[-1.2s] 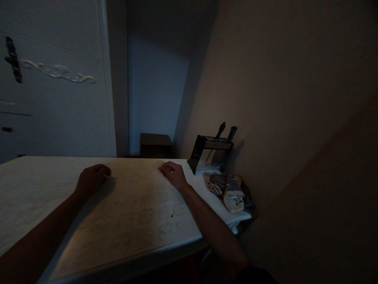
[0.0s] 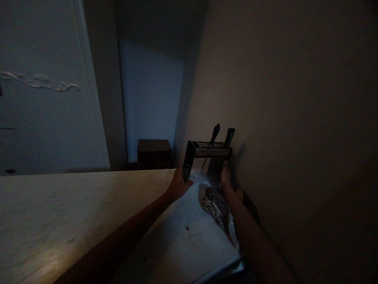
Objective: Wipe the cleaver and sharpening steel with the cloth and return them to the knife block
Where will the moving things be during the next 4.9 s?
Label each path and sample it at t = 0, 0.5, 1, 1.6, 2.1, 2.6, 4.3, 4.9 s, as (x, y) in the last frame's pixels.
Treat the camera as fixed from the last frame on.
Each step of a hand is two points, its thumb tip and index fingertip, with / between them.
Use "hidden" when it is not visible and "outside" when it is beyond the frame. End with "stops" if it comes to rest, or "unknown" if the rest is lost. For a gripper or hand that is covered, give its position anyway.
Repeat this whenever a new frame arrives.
black knife block: (207, 160) (208, 161) (194, 157) (93, 153) (15, 165) outside outside outside
cleaver with black handle: (221, 155) (221, 155) (204, 149) (99, 142) (19, 153) outside outside outside
sharpening steel with black handle: (214, 138) (214, 138) (194, 132) (86, 107) (5, 111) outside outside outside
left hand: (192, 182)/(182, 163) (200, 188)/(188, 163) (186, 186)/(171, 161) (57, 195)/(46, 156) unknown
right hand: (226, 160)/(220, 161) (225, 161)/(219, 162) (210, 157)/(207, 158) (115, 160)/(127, 151) unknown

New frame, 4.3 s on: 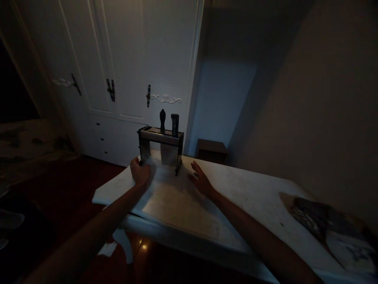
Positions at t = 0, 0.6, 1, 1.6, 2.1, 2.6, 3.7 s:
left hand: (147, 164)/(139, 157) (226, 189)/(229, 188) (230, 188)/(231, 187) (229, 189)/(232, 189) (229, 192)/(233, 192) (229, 195)/(233, 194) (235, 193)/(234, 195)
right hand: (188, 174)/(192, 161) (262, 187)/(259, 185) (263, 185)/(259, 186) (261, 186)/(258, 188) (259, 189)/(257, 190) (260, 194)/(257, 194) (301, 200)/(319, 192)

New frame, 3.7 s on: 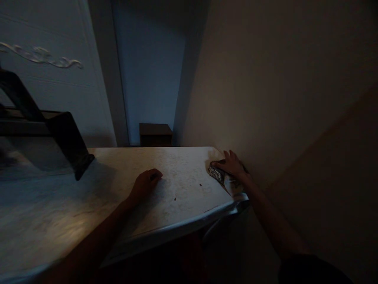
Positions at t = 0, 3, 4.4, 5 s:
cleaver with black handle: (35, 118) (73, 71) (182, 150) (180, 150)
gray patterned cloth: (226, 175) (195, 172) (184, 169) (182, 173)
left hand: (160, 177)/(161, 178) (54, 10)/outside (165, 164)/(159, 159) (169, 174)/(165, 174)
right hand: (213, 162)/(223, 153) (186, 156)/(189, 152) (188, 155)/(186, 157) (185, 159)/(186, 156)

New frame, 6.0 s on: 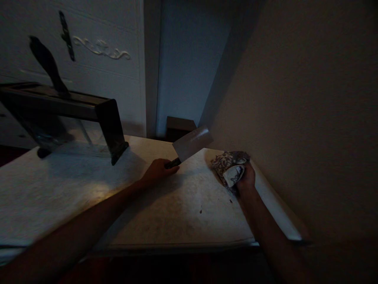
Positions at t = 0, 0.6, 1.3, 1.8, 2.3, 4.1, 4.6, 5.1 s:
cleaver with black handle: (189, 147) (196, 151) (193, 157) (198, 157) (196, 160) (211, 152) (201, 148) (202, 142)
gray patterned cloth: (229, 168) (213, 171) (215, 165) (228, 163) (228, 160) (201, 185) (201, 172) (200, 170)
left hand: (178, 167)/(170, 174) (181, 171)/(175, 174) (180, 174)/(174, 174) (180, 174)/(175, 176) (179, 176)/(172, 180) (192, 180)/(180, 187) (182, 166)/(175, 182) (182, 163)/(179, 176)
right hand: (241, 159)/(238, 158) (211, 163)/(216, 153) (209, 150)/(210, 143) (237, 152)/(240, 150) (233, 148)/(232, 144) (197, 161)/(196, 158) (201, 155)/(199, 153) (203, 155)/(202, 153)

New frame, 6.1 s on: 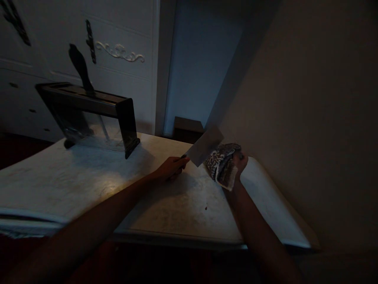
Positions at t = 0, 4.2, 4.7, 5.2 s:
cleaver with black handle: (202, 148) (202, 143) (213, 147) (180, 127)
gray patterned cloth: (223, 164) (206, 179) (204, 176) (202, 173)
left hand: (190, 158)/(183, 168) (183, 149)/(183, 169) (187, 152)/(185, 170) (166, 137)/(174, 152)
right hand: (232, 151)/(233, 149) (200, 156)/(196, 160) unknown

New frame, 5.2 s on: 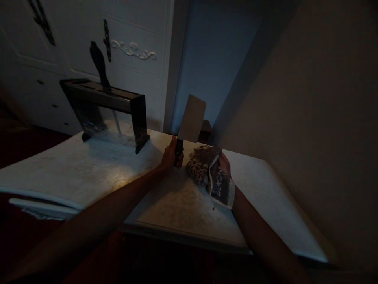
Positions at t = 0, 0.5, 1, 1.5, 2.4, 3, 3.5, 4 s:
cleaver with black handle: (190, 125) (220, 140) (219, 143) (215, 138) (213, 125) (217, 127) (217, 122) hidden
gray patterned cloth: (210, 173) (205, 172) (205, 175) (203, 172) (205, 169) (220, 171) (198, 177) (199, 162)
left hand: (176, 134)/(183, 150) (194, 155)/(193, 163) (197, 158)/(194, 159) (191, 158)/(189, 153) (195, 153)/(191, 150) (199, 150)/(197, 154) (199, 149)/(198, 152) unknown
right hand: (216, 153)/(211, 154) (207, 157)/(211, 156) (205, 159)/(209, 158) (208, 157)/(209, 158) (208, 155)/(210, 157) (231, 149)/(230, 155) (209, 154)/(205, 153) (208, 159)/(205, 156)

